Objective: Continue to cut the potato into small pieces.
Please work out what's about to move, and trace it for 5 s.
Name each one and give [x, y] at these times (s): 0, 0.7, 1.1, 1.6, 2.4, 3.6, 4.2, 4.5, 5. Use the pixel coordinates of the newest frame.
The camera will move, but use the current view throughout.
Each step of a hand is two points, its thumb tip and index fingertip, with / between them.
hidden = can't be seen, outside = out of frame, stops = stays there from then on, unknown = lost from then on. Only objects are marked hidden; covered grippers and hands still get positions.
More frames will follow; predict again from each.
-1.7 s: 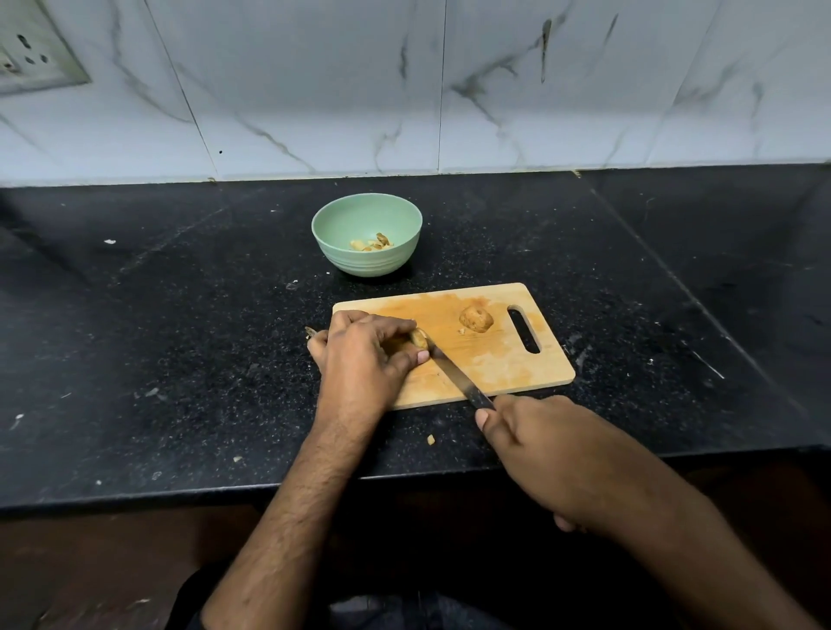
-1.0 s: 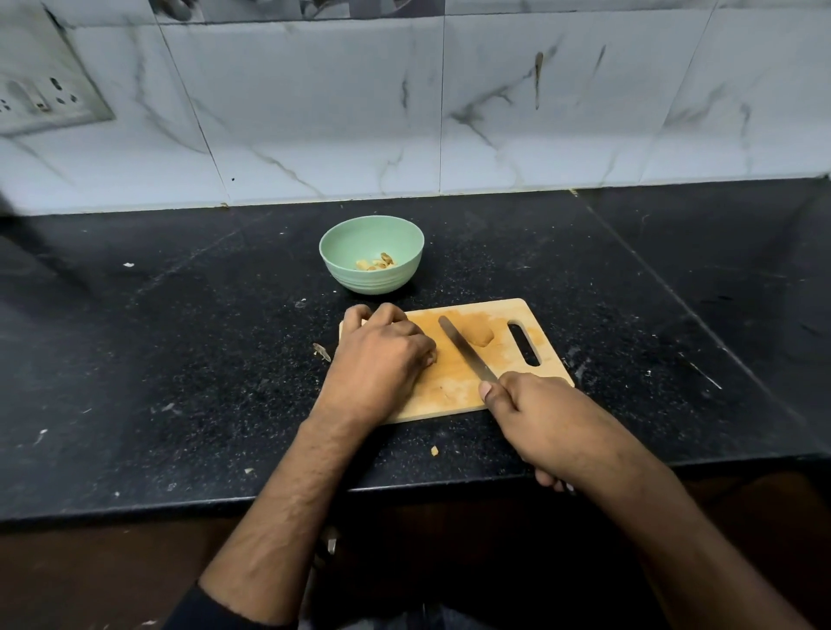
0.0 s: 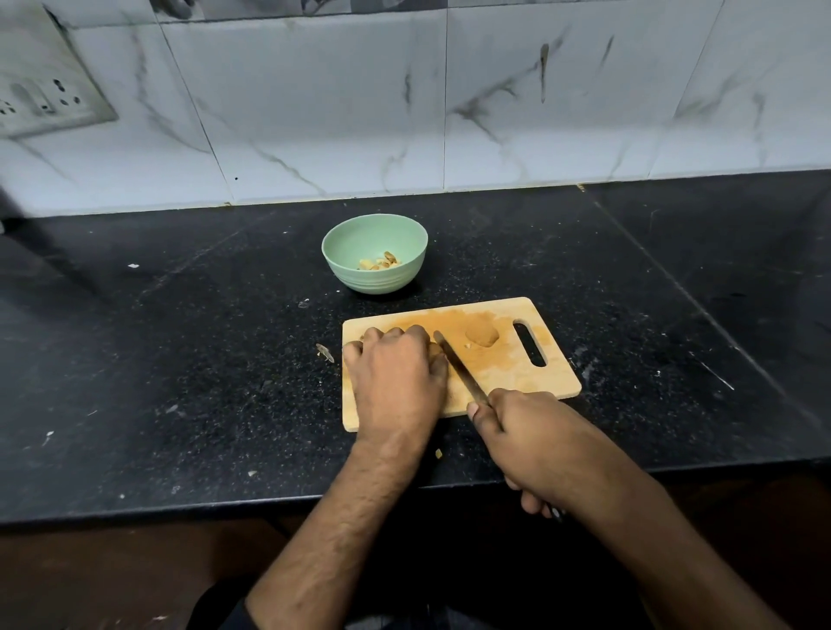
black-handled knife: [479, 396] [477, 387] [464, 377] [461, 380] [468, 395] [473, 412] [482, 385] [466, 386] [463, 386]
left hand: [440, 343]/[423, 340] [440, 350]/[423, 320] [442, 348]/[431, 323] [448, 349]/[430, 324] [441, 346]/[432, 326] [439, 334]/[418, 311] [424, 347]/[419, 310] [429, 345]/[423, 329] [423, 342]/[420, 325]
right hand: [470, 395]/[489, 427] [465, 385]/[485, 409] [457, 375]/[473, 409] [457, 380]/[475, 410] [471, 410]/[479, 416] [473, 417]/[487, 455] [473, 380]/[489, 412] [458, 382]/[474, 407] [458, 380]/[476, 406]

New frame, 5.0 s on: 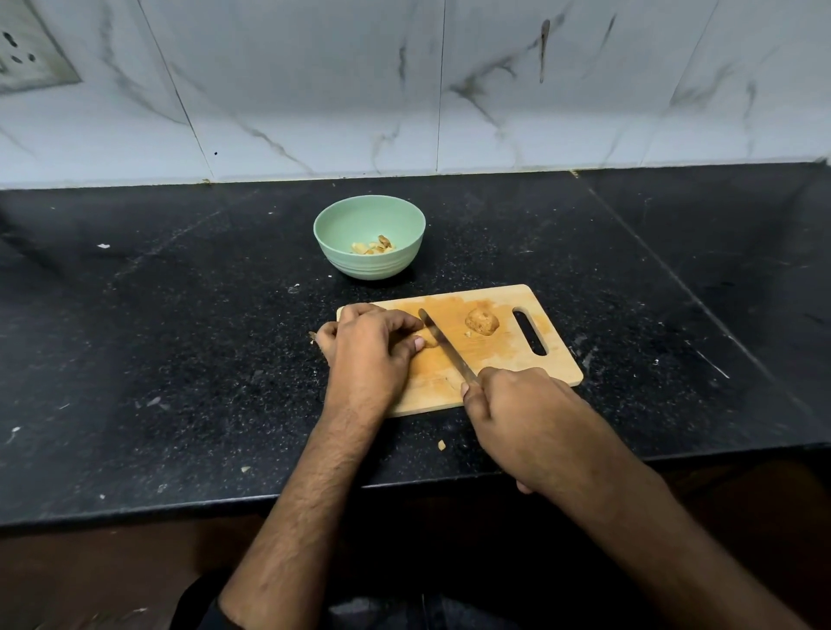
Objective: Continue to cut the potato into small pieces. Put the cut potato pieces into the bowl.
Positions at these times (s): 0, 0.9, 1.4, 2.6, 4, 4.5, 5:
black-handled knife: [469, 377] [459, 370] [479, 403] [455, 384] [488, 355] [461, 348] [482, 362]
chopped potato pieces: [418, 335] [427, 335] [428, 336] [424, 337] [379, 350] [379, 350] [366, 354]
left hand: [423, 331]/[420, 313] [425, 329]/[427, 317] [422, 330]/[416, 315] [416, 331]/[412, 325] [351, 327]/[361, 313] [347, 335]/[342, 307] [299, 316]/[295, 302]
right hand: [465, 370]/[481, 397] [459, 367]/[467, 385] [483, 410]/[490, 431] [466, 403]/[466, 401] [472, 353]/[493, 354] [448, 352]/[460, 334] [331, 363]/[331, 329]

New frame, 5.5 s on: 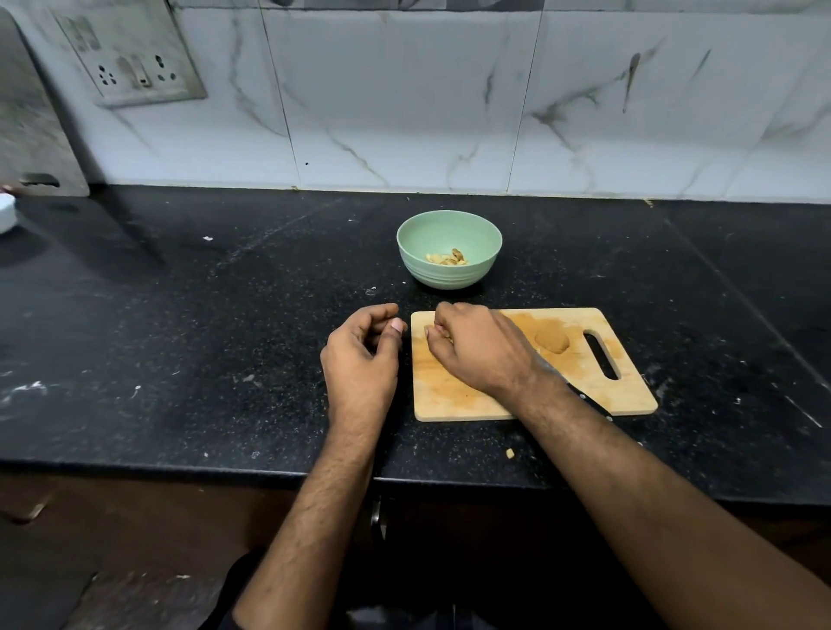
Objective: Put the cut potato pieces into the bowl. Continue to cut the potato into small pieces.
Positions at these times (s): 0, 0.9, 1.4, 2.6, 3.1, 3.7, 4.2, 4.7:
chopped potato pieces: [444, 335] [563, 308] [557, 316] [515, 310] [456, 212] [449, 260] hidden hidden
left hand: [395, 319]/[394, 306] [514, 365]/[512, 344] [525, 360]/[506, 339] [442, 282]/[449, 275] [429, 189]/[430, 171] [426, 197]/[418, 177] [440, 190]/[445, 183] [509, 284]/[517, 272]
right hand: [428, 325]/[443, 328] [551, 271]/[562, 282] [545, 276]/[555, 287] [508, 275]/[517, 285] [467, 179]/[456, 186] [446, 209]/[451, 195] [482, 197]/[478, 190] [546, 301]/[542, 297]

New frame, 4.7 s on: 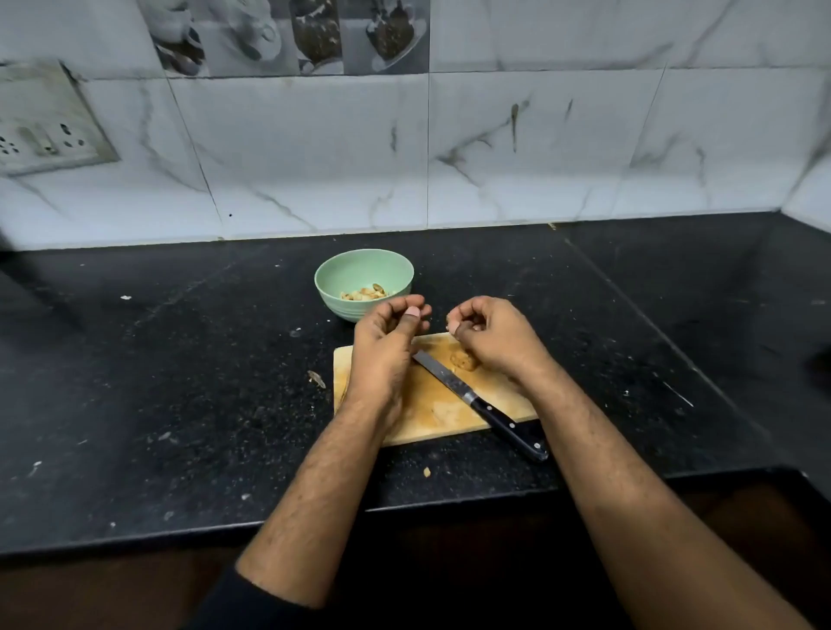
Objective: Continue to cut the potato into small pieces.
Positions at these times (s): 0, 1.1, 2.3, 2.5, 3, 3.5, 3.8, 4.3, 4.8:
black-handled knife: [467, 395] [438, 374] [436, 404] [435, 404] [433, 409] [437, 420] [444, 430] [446, 433] [437, 415]
brown potato half: [464, 359] [388, 386] [391, 381] [391, 382] [391, 384] [388, 382] [392, 382] [373, 385] [386, 385]
left hand: [414, 312]/[421, 300] [408, 396]/[388, 363] [400, 381]/[386, 370] [396, 386]/[384, 371] [396, 383]/[385, 370] [393, 384]/[382, 370] [394, 381]/[387, 362] [384, 390]/[372, 366] [391, 383]/[387, 366]
right hand: [453, 324]/[449, 320] [430, 382]/[429, 353] [429, 406]/[421, 396] [421, 402]/[433, 407] [431, 410]/[436, 422] [438, 420]/[441, 427] [447, 433]/[451, 446] [440, 435]/[447, 453] [433, 415]/[444, 432]

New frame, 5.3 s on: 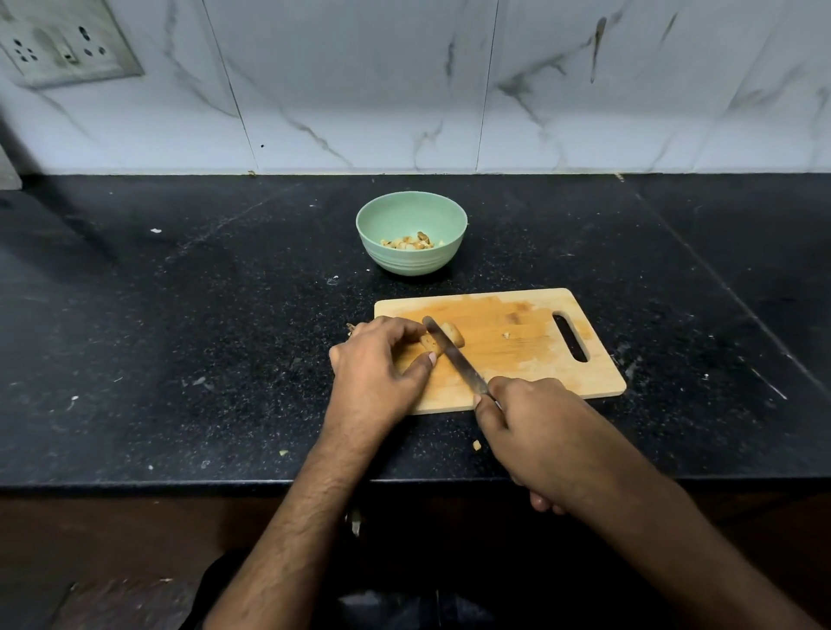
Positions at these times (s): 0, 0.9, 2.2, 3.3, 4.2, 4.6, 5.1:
black-handled knife: [482, 388] [476, 387] [495, 398] [505, 402] [486, 407] [466, 400] [468, 404]
left hand: [437, 351]/[429, 328] [433, 347]/[428, 321] [436, 346]/[427, 307] [442, 358]/[432, 341] [431, 348]/[422, 332] [430, 348]/[425, 337] [431, 352]/[421, 327]
right hand: [478, 384]/[486, 408] [473, 390]/[471, 391] [489, 395]/[495, 411] [494, 399]/[501, 407] [470, 405]/[483, 414] [450, 410]/[467, 410] [467, 414]/[472, 410]

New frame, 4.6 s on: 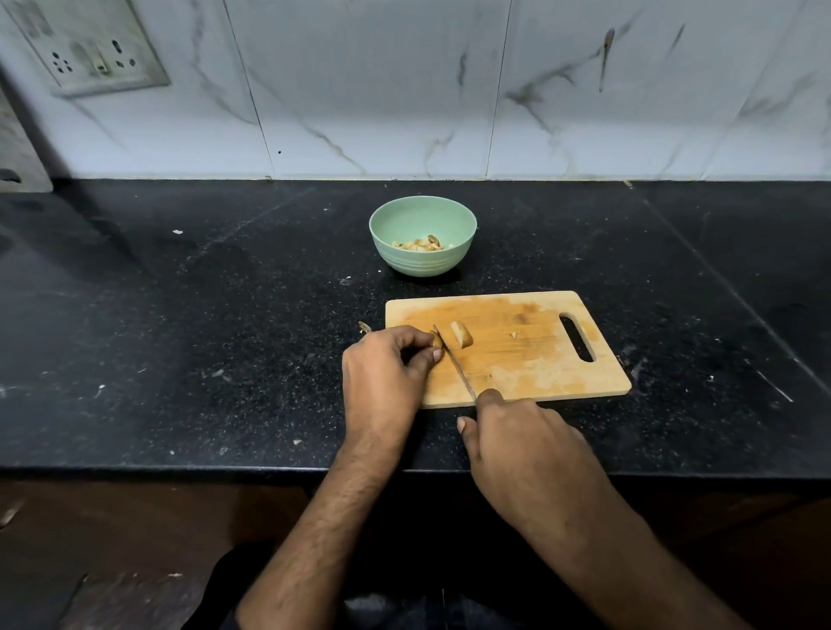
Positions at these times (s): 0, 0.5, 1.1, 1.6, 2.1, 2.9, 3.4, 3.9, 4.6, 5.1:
black-handled knife: [474, 395] [475, 399] [487, 394] [481, 380] [480, 383] [474, 378] [469, 374] [459, 362] [500, 410] [499, 405]
right hand: [458, 403]/[474, 405] [475, 408]/[479, 405] [470, 398]/[491, 398] [467, 375]/[481, 385] [465, 378]/[479, 388] [466, 377]/[476, 385] [468, 377]/[470, 382] [458, 365]/[461, 371] [507, 416]/[506, 422] [501, 409]/[507, 426]

